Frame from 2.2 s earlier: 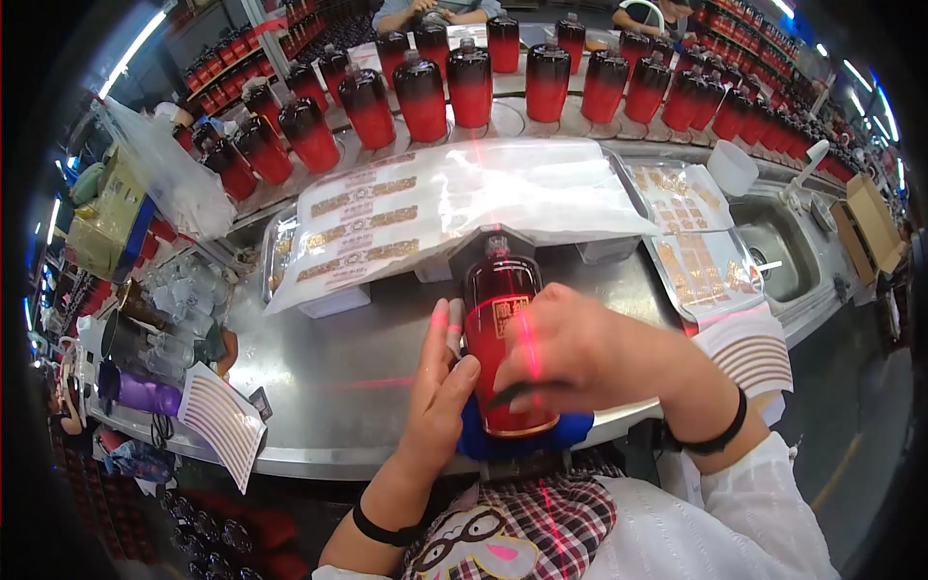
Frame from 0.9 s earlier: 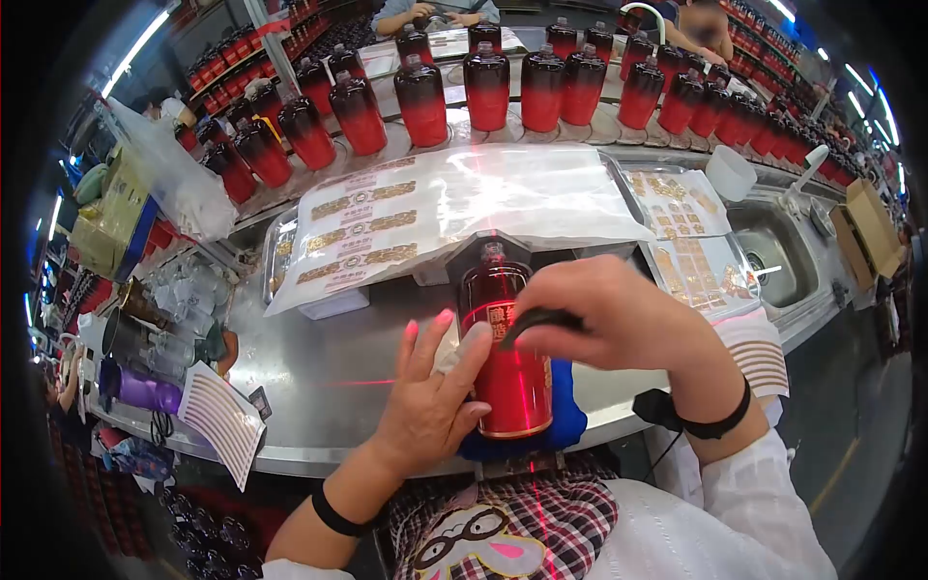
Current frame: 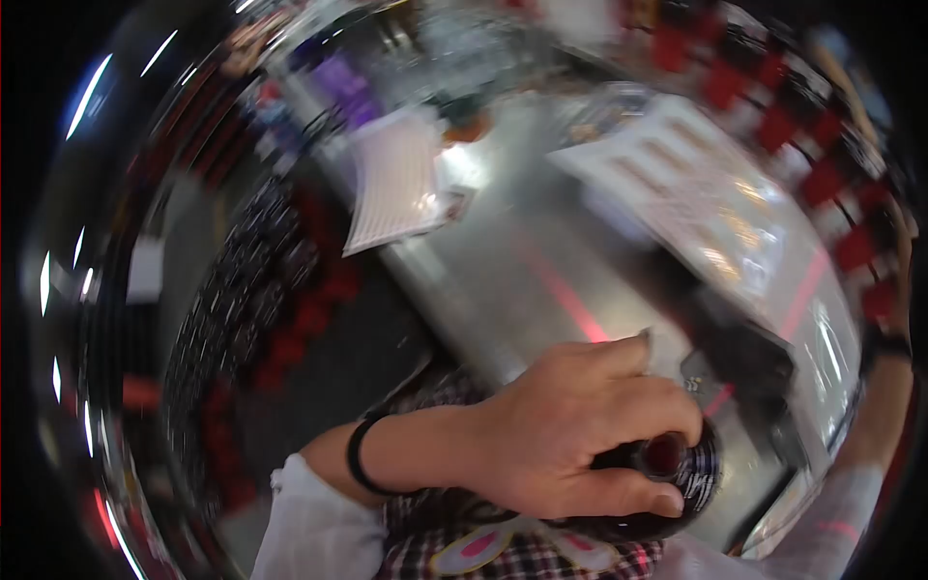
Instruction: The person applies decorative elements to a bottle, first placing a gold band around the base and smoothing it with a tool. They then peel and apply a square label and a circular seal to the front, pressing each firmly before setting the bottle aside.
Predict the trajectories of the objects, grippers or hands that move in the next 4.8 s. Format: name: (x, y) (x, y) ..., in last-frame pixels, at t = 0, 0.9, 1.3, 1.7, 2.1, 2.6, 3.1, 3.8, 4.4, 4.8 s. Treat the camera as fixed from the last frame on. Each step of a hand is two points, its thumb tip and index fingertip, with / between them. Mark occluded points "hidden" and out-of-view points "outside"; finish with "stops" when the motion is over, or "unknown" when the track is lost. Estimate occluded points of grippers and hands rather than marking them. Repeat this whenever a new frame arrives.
red and black bottle with square gold label: (670, 473) (219, 426) (226, 422) hidden hidden hidden hidden hidden hidden hidden
red and black gradient bottle: hidden hidden hidden (878, 313) (625, 464) (689, 454) (680, 439) (670, 431) (701, 448) (697, 455)
gold decal with round emblem and two large characters: hidden hidden hidden hidden hidden hidden hidden (818, 517) (831, 442) (826, 479)
left hand: (657, 513)/(678, 439) (198, 418)/(198, 427) (202, 411)/(200, 424) (245, 333)/(241, 305) (672, 444)/(700, 422) (724, 415)/(728, 406) (699, 380)/(723, 374) (682, 364)/(708, 364) (718, 421)/(725, 375) (722, 413)/(742, 394)
right hand: (886, 195)/(887, 194) (875, 255)/(882, 217) unknown

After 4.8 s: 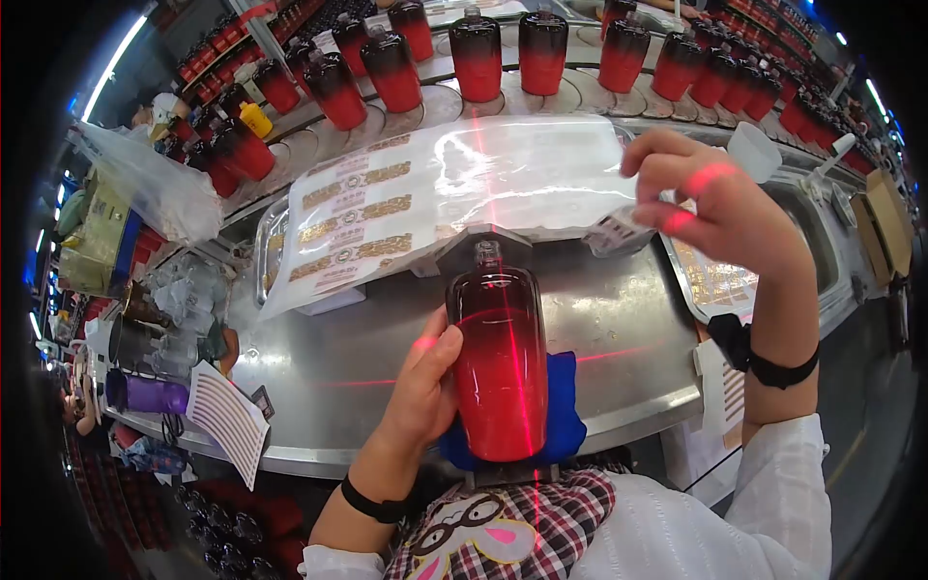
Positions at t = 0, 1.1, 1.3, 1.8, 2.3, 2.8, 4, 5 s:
gold decal with round emblem and two large characters: (618, 228) (494, 337) stops
left hand: (459, 327)/(485, 290) (484, 361)/(445, 294) (499, 364)/(444, 291) (488, 363)/(445, 292) (496, 364)/(442, 294) (500, 366)/(445, 293) (496, 359)/(446, 294) (489, 356)/(441, 294)
right hand: (640, 215)/(658, 198) (492, 295)/(501, 276) (490, 295)/(504, 272) (486, 295)/(502, 273) (489, 295)/(503, 274) (490, 296)/(505, 275) (491, 293)/(503, 270) (524, 338)/(511, 284)

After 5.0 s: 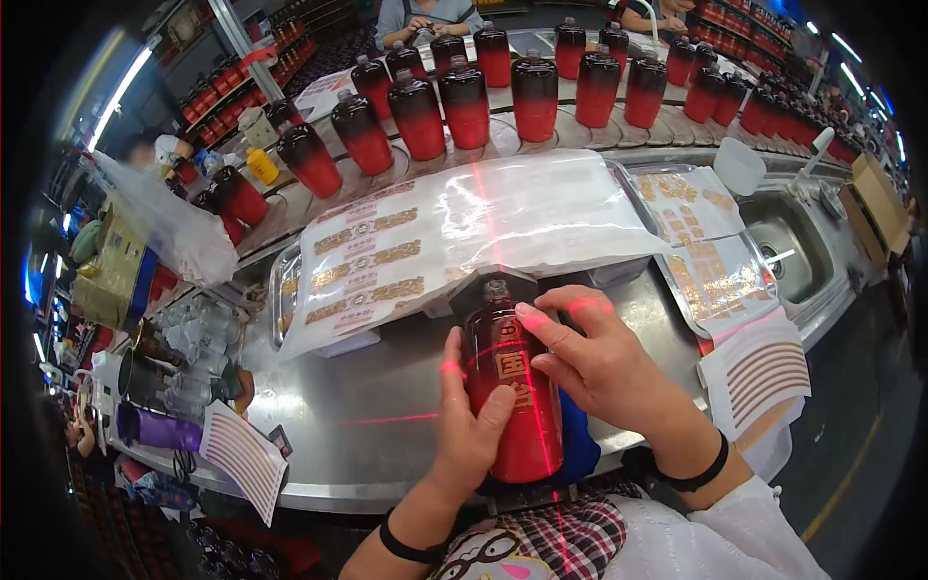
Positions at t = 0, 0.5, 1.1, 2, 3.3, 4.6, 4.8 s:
dark green scraper: hidden hidden hidden (582, 301) (532, 308) (505, 366) (554, 312)
left hand: (508, 383)/(459, 330) (487, 324)/(483, 303) (488, 325)/(483, 300) (497, 328)/(483, 300) (536, 440)/(511, 368) (491, 412)/(467, 356) (496, 406)/(480, 346)
right hand: (539, 364)/(525, 315) (540, 364)/(522, 316) (540, 368)/(521, 323) (564, 327)/(553, 286) (518, 314)/(519, 289) (532, 383)/(529, 360) (549, 323)/(555, 304)

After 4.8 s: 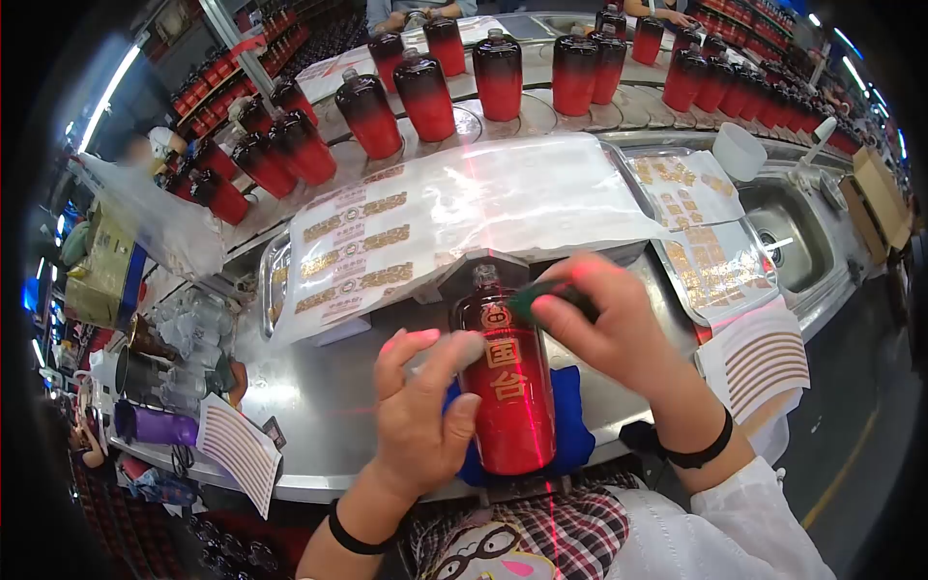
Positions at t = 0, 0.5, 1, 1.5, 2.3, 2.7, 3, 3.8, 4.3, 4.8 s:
dark green scraper: (545, 299) (569, 308) (561, 340) (554, 367) (562, 389) hidden hidden hidden hidden hidden
small clear decal with gold text: hidden hidden hidden hidden hidden (338, 312) (338, 312) (438, 327) (576, 154) (677, 204)
left hand: (484, 398)/(466, 336) (513, 380)/(516, 313) (443, 329)/(418, 275) (510, 432)/(479, 357) (508, 407)/(507, 334) (404, 375)/(384, 326) (333, 332)/(333, 304) (382, 324)/(381, 324) (395, 335)/(396, 308) (458, 379)/(437, 343)
right hand: (539, 311)/(546, 291) (560, 304)/(565, 287) (507, 419)/(515, 410) (548, 348)/(548, 343) (547, 397)/(553, 376) (632, 285)/(592, 251) (618, 284)/(572, 252) (485, 335)/(473, 308) (592, 150)/(606, 149) (682, 188)/(688, 185)

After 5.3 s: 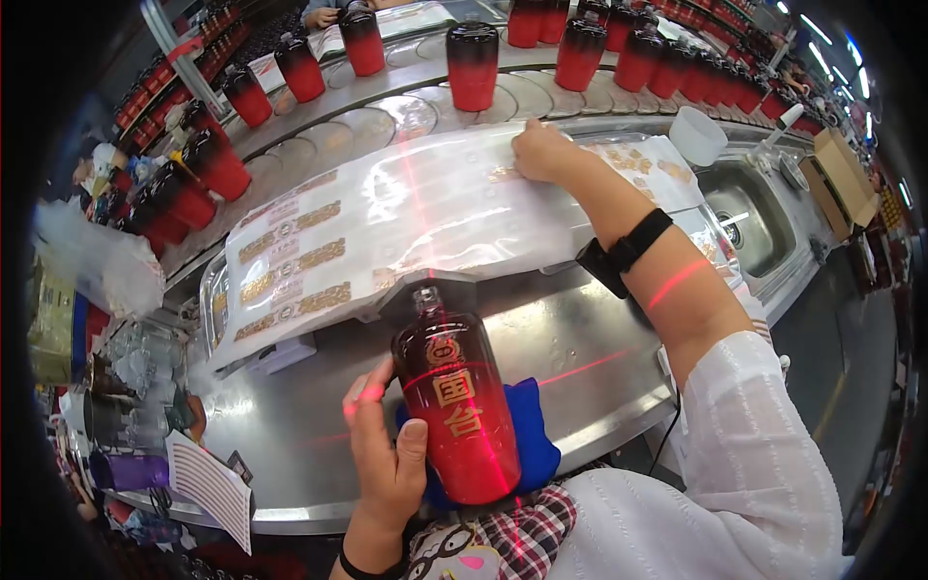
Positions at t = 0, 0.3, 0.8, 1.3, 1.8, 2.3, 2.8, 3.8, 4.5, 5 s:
dark green scraper: hidden hidden hidden hidden hidden hidden hidden hidden (541, 431) (471, 533)
small clear decal with gold text: (505, 173) (497, 228) (468, 453) (480, 487) (476, 479) stops
left hand: (423, 420)/(388, 365) (412, 419)/(383, 362) (435, 467)/(404, 395) (450, 485)/(401, 411) (444, 491)/(407, 413) (459, 482)/(409, 410) (463, 482)/(410, 408) (463, 481)/(415, 408) (459, 480)/(411, 413) (467, 506)/(433, 473)
right hand: (517, 160)/(520, 154) (524, 211)/(535, 203) (501, 445)/(513, 429) (514, 488)/(525, 474) (508, 478)/(520, 464) (507, 466)/(523, 446) (503, 469)/(526, 437) (508, 462)/(523, 434) (534, 441)/(539, 417) (504, 541)/(490, 544)

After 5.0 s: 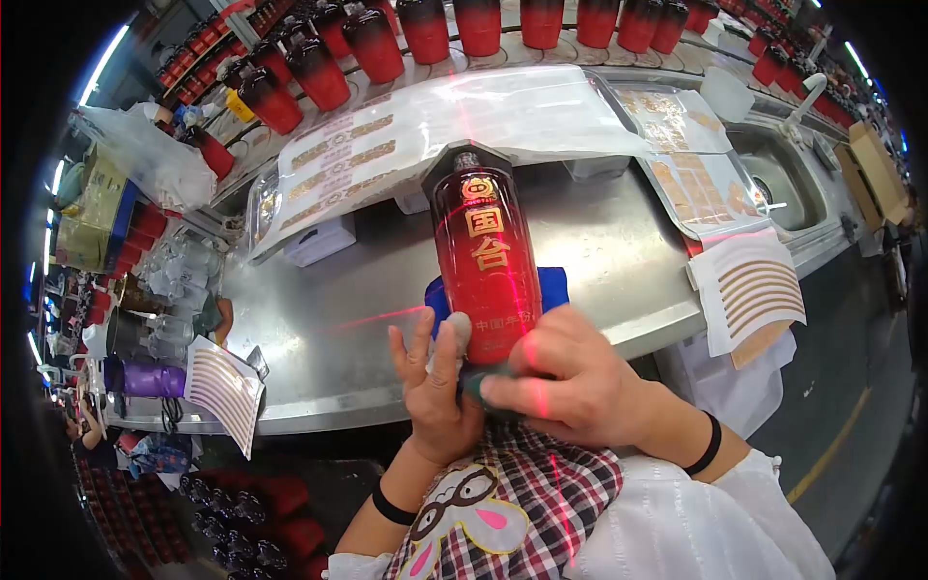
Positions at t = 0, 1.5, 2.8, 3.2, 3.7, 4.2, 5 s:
long gold band decal with round seal: hidden (340, 197) (340, 197) (340, 197) (316, 208) (311, 214) (264, 201)
left hand: (484, 372)/(453, 321) (486, 366)/(428, 298) (333, 225)/(329, 206) (297, 220)/(263, 231) (276, 226)/(264, 224) (254, 249)/(244, 271) (250, 199)/(242, 200)
right hand: (519, 405)/(503, 394) (720, 178)/(691, 161) (530, 152)/(512, 150) (531, 153)/(510, 147) (530, 153)/(514, 146) (536, 153)/(517, 145) (544, 152)/(526, 143)

